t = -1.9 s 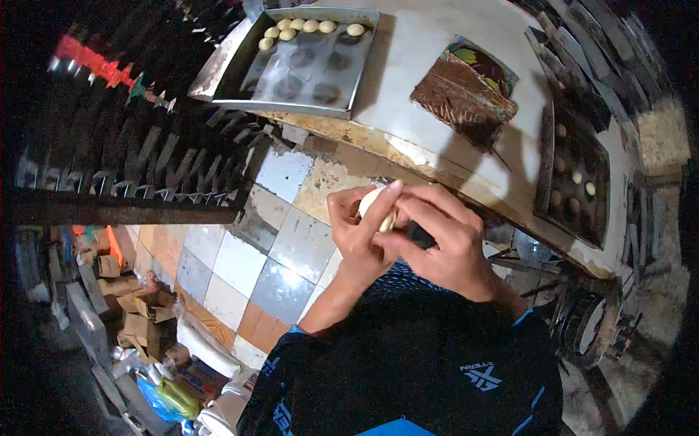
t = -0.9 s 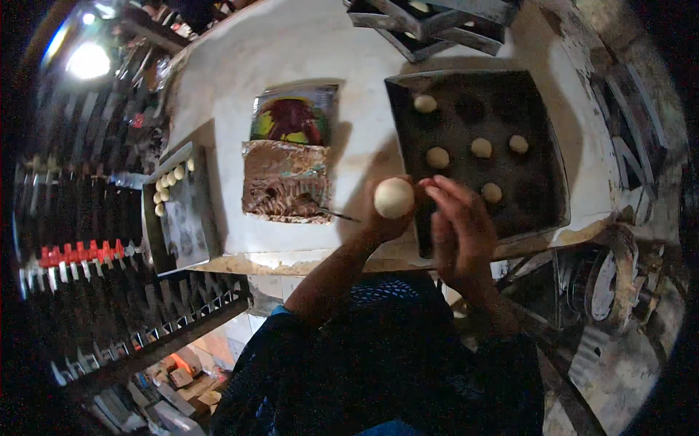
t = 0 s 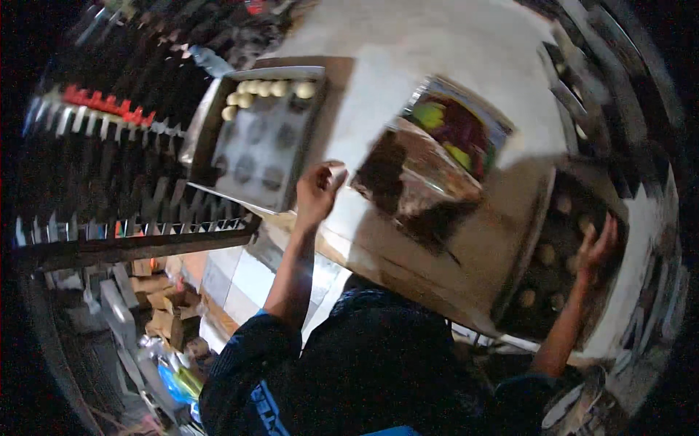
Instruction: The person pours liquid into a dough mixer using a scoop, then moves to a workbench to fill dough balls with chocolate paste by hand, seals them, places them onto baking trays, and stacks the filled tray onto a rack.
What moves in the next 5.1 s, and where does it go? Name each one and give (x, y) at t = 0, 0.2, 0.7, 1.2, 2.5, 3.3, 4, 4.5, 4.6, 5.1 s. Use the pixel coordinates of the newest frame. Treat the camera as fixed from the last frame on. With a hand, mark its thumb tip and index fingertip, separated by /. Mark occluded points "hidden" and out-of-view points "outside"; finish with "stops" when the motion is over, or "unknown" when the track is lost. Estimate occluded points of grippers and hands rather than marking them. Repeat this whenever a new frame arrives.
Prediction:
pale dough ball: (280, 88) (280, 88) (354, 127) (436, 310) (297, 205) (360, 210) (248, 351) (315, 380) (363, 390) (540, 350)
thin metal spoon: (448, 252) (448, 252) (448, 252) hidden (413, 194) (437, 240) (449, 254) stops
left hand: (340, 173)/(336, 163) (284, 107)/(284, 107) (353, 139)/(343, 130) (436, 303)/(438, 267) (283, 207)/(291, 191) (339, 202)/(358, 193) (252, 361)/(248, 340) (296, 385)/(321, 368) (337, 394)/(365, 384) (550, 370)/(570, 340)
right hand: (589, 224)/(603, 212) (566, 254)/(577, 243) (478, 248)/(478, 234) (448, 313)/(469, 282) (427, 213)/(418, 195) (438, 243)/(439, 228) (256, 356)/(256, 339) (331, 388)/(337, 386) (380, 395)/(390, 392) (548, 359)/(554, 350)

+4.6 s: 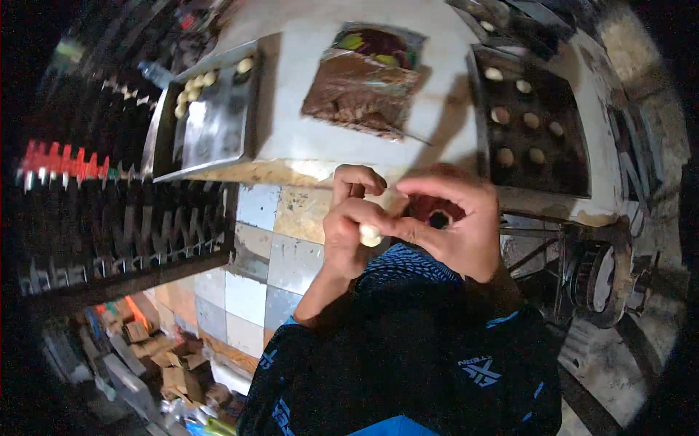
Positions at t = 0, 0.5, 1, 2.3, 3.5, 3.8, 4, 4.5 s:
pale dough ball: (378, 218) (539, 143) (556, 170) (561, 166) stops
pale dough ball: (245, 65) hidden hidden (385, 57) (319, 222) (271, 166) (247, 145) (324, 120)
thin metal spoon: (411, 136) (411, 136) (411, 136) (411, 136) (411, 136) (396, 125) (351, 101) (354, 119)
left hand: (346, 225)/(377, 208) (563, 168)/(558, 129) (535, 189)/(536, 175) (384, 72)/(361, 35) (304, 213)/(323, 209) (266, 165)/(280, 153) (241, 145)/(246, 136) (305, 120)/(318, 115)
right hand: (401, 213)/(408, 190) (553, 156)/(551, 148) (562, 165)/(562, 158) (432, 84)/(425, 82) (367, 164)/(367, 161) (405, 135)/(400, 122) (372, 113)/(358, 99) (369, 117)/(364, 115)

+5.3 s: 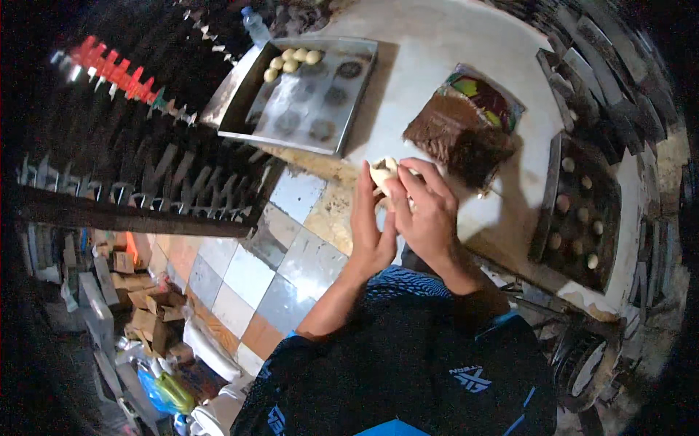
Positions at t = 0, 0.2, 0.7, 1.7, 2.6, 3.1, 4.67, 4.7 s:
pale dough ball: (386, 177) (336, 252) (410, 269) hidden (603, 197) (599, 209) hidden hidden
dark baking tray: (580, 213) (580, 213) (580, 213) (580, 213) (580, 213) (576, 224) (637, 50) (639, 51)
left hand: (393, 202)/(363, 164) (335, 273)/(342, 224) (427, 288)/(421, 242) (592, 233)/(588, 228) (538, 219)/(530, 197) (534, 242)/(542, 217) unknown
right hand: (390, 187)/(399, 171) (359, 255)/(361, 235) (423, 288)/(439, 269) (612, 219)/(613, 210) (618, 231)/(627, 226) (599, 290)/(603, 283) unknown

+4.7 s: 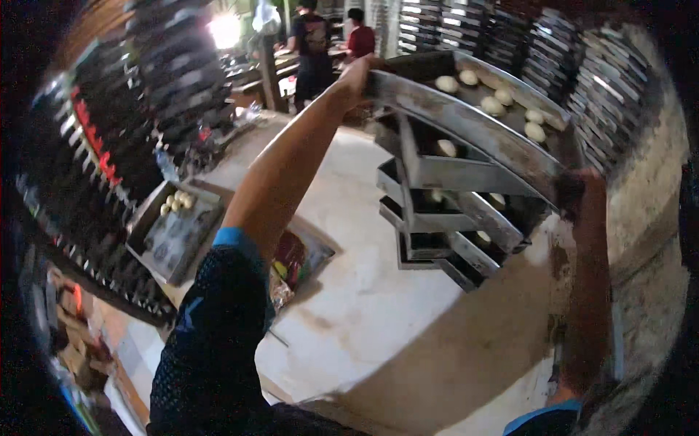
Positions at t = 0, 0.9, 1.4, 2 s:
thin metal spoon: (276, 337) (268, 327) (275, 317) hidden
left hand: (375, 55)/(383, 62) outside (195, 383)/(198, 384) (213, 423)/(219, 427)
right hand: (576, 161)/(571, 164) (289, 329)/(295, 322) (294, 317)/(300, 312) (176, 327)/(178, 318)

